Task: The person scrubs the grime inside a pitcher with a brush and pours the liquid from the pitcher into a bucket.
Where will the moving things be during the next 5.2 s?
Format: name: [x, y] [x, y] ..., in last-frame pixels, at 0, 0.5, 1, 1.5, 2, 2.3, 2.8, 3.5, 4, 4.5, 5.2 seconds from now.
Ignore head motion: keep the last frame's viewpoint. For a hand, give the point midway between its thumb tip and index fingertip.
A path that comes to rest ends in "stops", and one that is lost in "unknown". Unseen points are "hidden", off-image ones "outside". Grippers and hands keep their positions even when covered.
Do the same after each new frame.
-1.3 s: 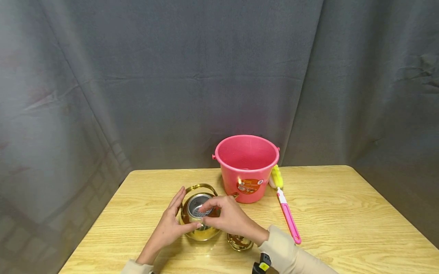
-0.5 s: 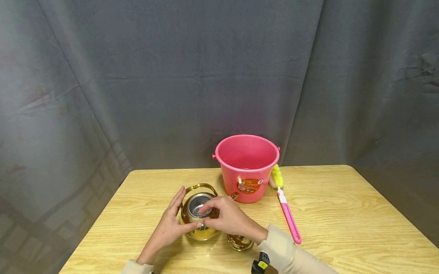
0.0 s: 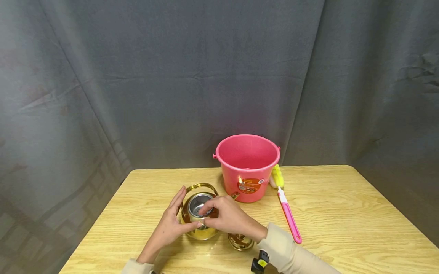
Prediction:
right hand: [202, 221] [201, 222] [202, 222] [204, 222] [204, 222] [204, 222] [204, 219] [205, 216] [205, 214] [206, 213] [208, 212]

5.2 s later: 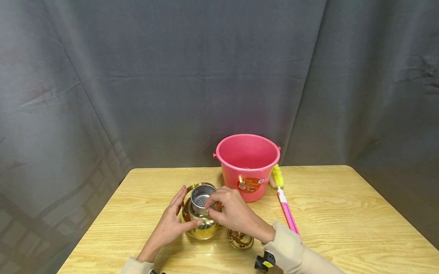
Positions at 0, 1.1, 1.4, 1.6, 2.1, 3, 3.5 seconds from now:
perforated metal tea strainer: [204, 199] [214, 200] [219, 200] [222, 199] [225, 201] [234, 203] [240, 202]
right hand: [209, 211] [220, 213] [226, 213] [228, 213] [233, 215] [242, 217] [247, 217]

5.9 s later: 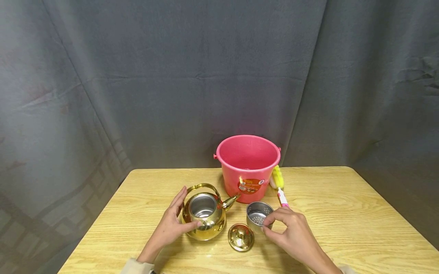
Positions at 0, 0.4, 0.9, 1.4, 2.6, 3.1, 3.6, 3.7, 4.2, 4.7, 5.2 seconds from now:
perforated metal tea strainer: [259, 215] [262, 217] [265, 221] [267, 223] [268, 226] [266, 229] stops
right hand: [267, 230] [269, 232] [272, 235] [274, 237] [275, 240] [272, 243] [272, 247] [271, 248] [274, 240] [289, 223] [292, 220]

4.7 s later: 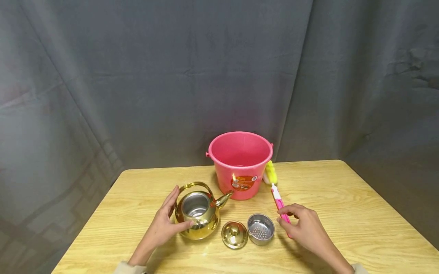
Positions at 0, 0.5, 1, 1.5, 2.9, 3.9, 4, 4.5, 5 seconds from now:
right hand: [282, 219] [286, 216] [287, 218] [286, 218] [286, 221] [288, 217] [288, 217] [291, 214] [293, 209]

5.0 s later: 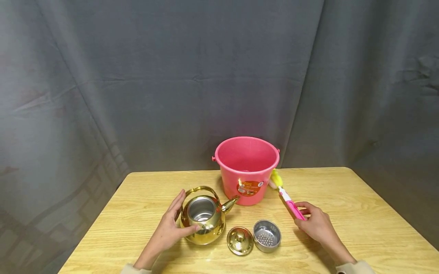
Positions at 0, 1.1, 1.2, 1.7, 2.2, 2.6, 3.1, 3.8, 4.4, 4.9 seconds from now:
yellow sponge brush with pink handle: [287, 198] [290, 196] [291, 195] [299, 193] [306, 193] [311, 194] [318, 192] [327, 190] [326, 188] [325, 186]
right hand: [299, 215] [303, 212] [305, 211] [312, 208] [322, 210] [328, 212] [338, 212] [350, 213] stops

